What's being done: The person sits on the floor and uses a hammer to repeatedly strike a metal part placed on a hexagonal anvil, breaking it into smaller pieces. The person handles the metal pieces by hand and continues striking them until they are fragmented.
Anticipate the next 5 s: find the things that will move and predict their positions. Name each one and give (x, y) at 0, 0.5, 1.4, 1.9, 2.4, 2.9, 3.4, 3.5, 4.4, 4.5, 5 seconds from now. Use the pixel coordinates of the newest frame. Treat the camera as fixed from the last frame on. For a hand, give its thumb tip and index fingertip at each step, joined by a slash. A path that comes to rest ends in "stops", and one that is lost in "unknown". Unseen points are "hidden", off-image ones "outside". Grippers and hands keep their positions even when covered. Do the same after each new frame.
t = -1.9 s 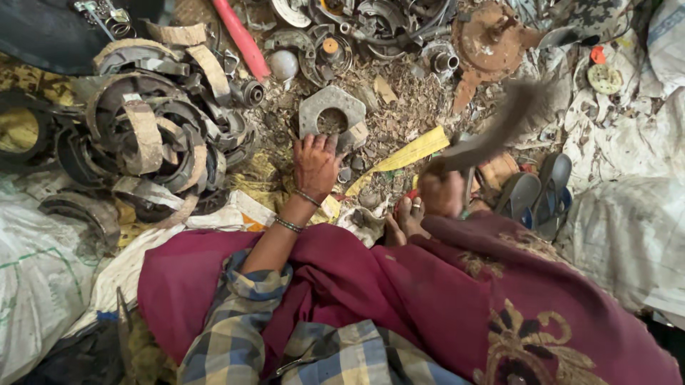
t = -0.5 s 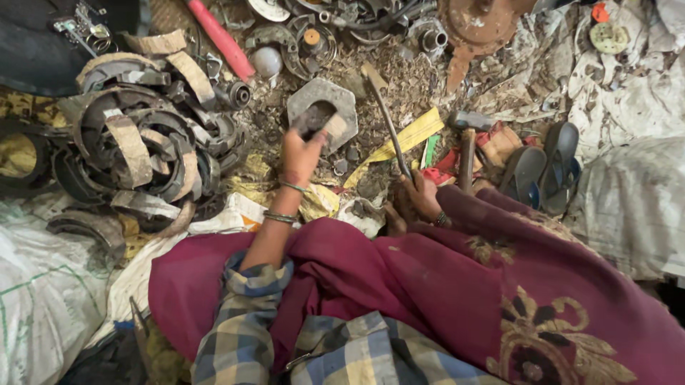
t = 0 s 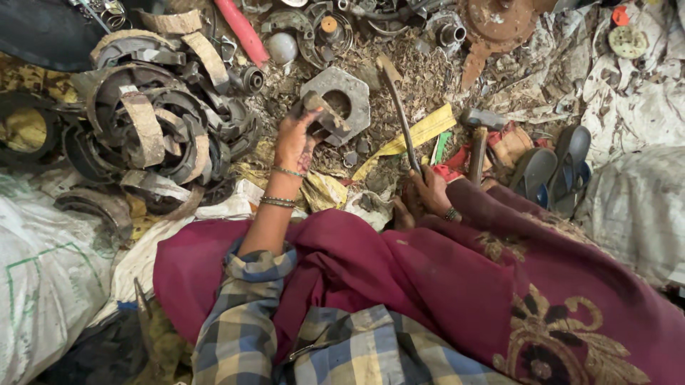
long curved metal blade: (399, 112) (400, 112) (402, 112) (364, 119) (375, 114) (383, 110) (369, 117) (392, 106) (469, 134) (381, 126) (390, 124)
curved metal brake shoe: (324, 114) (330, 120) (346, 126) (349, 132) (350, 130) (350, 129) (349, 129) (347, 127) (346, 123) stops
left hand: (317, 112)/(317, 100) (326, 115)/(317, 107) (341, 128)/(341, 130) (350, 135)/(346, 133) (350, 133)/(350, 133) (348, 133)/(347, 130) (346, 133)/(345, 131) (343, 132)/(343, 130) (340, 129)/(339, 127) stops
right hand: (414, 172)/(421, 172) (412, 173)/(420, 176) (413, 174)/(418, 176) (396, 174)/(402, 171) (405, 174)/(414, 180) (409, 171)/(418, 171) (404, 168)/(414, 158) (411, 173)/(421, 164) (421, 165)/(428, 155) (411, 173)/(420, 162) (406, 171)/(414, 165)

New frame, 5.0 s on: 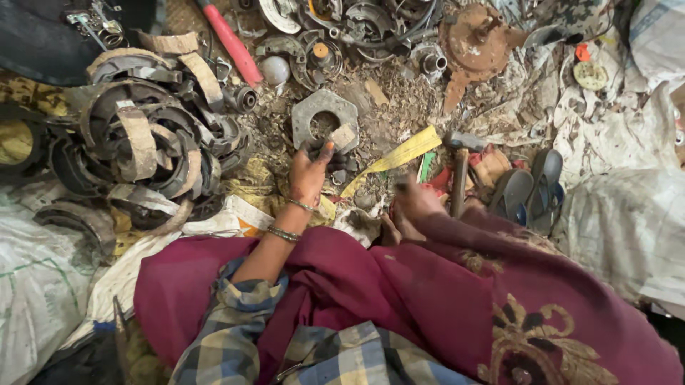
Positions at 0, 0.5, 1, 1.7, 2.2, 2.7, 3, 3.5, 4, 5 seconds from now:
long curved metal blade: (380, 144) (450, 150) (502, 156) (376, 124) (353, 120) (352, 121) (504, 74) (448, 72) (388, 125) (356, 129)
left hand: (329, 145)/(328, 146) (331, 143)/(330, 145) (334, 143)/(328, 145) (334, 145)/(329, 145) (337, 149)/(333, 150) (337, 144)/(331, 147) (334, 144)/(330, 145) (324, 140)/(319, 143) (318, 140)/(320, 141) (344, 171)/(335, 160)
right hand: (396, 188)/(404, 183) (407, 177)/(412, 172) (419, 171)/(418, 176) (395, 180)/(405, 178) (388, 180)/(399, 171) (396, 179)/(405, 174) (445, 159)/(441, 153) (435, 162)/(435, 162) (397, 194)/(405, 190) (382, 187)/(391, 178)

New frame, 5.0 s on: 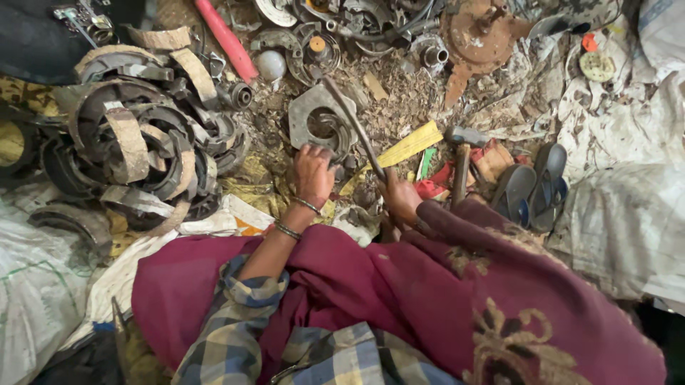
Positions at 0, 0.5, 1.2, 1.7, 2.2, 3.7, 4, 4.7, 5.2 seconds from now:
long curved metal blade: (354, 123) (348, 122) (379, 116) (383, 120) (382, 120) (522, 101) (367, 118) (421, 65) (391, 86)
left hand: (342, 166)/(332, 155) (348, 168)/(337, 154) (348, 159)/(334, 148) (315, 146)/(308, 134) (334, 151)/(315, 134) (335, 155)/(326, 135) stops
right hand: (381, 182)/(390, 172) (380, 180)/(389, 169) (393, 183)/(401, 178) (390, 177)/(395, 175) (390, 178)/(394, 176) (430, 165)/(429, 159) (387, 175)/(397, 171) (417, 157)/(422, 156) (402, 165)/(410, 160)

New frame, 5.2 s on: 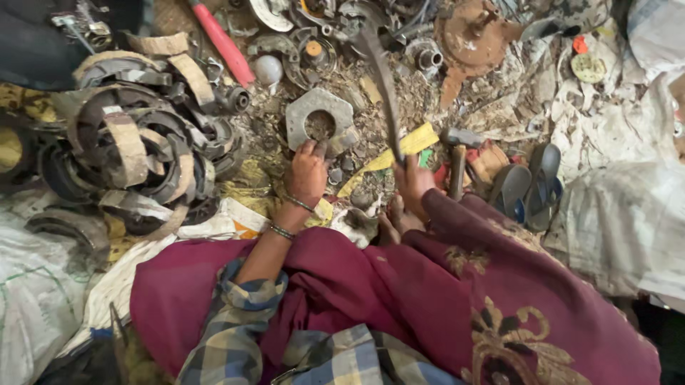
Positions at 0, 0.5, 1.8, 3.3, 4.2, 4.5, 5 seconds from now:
long curved metal blade: (385, 91) (367, 113) (413, 71) (371, 122) (504, 81) (369, 126) (372, 135)
right hand: (397, 168)/(405, 164) (384, 173)/(390, 170) (414, 164)/(414, 163) (390, 175)/(394, 171) (429, 158)/(428, 151) (388, 185)/(396, 182) (397, 191)/(398, 178)

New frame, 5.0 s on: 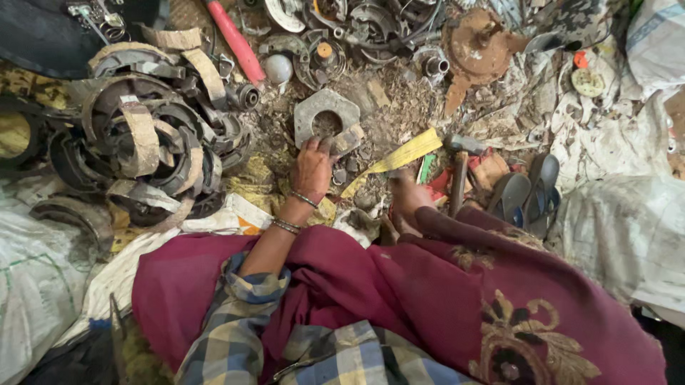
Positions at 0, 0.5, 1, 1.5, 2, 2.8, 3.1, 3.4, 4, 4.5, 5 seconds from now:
long curved metal blade: (377, 137) (495, 167) (581, 147) (526, 78) (442, 82) (372, 139) (370, 136) (378, 121) (411, 98) (392, 95) (405, 89)
right hand: (399, 193)/(400, 180) (403, 174)/(409, 168) (428, 171)/(426, 161) (451, 158)/(450, 157) (423, 168)/(423, 169) (389, 196)/(398, 189) (387, 195)/(394, 190) (398, 195)/(405, 186) (411, 184)/(420, 174) (400, 181)/(411, 168) (409, 180)/(418, 171)

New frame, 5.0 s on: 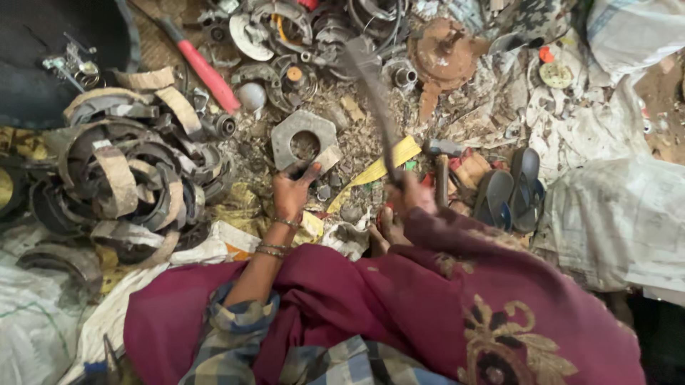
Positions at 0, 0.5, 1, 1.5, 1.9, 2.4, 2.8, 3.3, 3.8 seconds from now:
long curved metal blade: (378, 105) (400, 101) (373, 124) (363, 124) (355, 135) (357, 147) (428, 83) (372, 124) (376, 134)
right hand: (392, 191)/(400, 182) (402, 182)/(412, 170) (387, 197)/(399, 188) (382, 200)/(391, 194) (382, 193)/(390, 183) (377, 197)/(385, 191) (407, 171)/(415, 160) (388, 188)/(395, 181) (386, 188)/(395, 183)

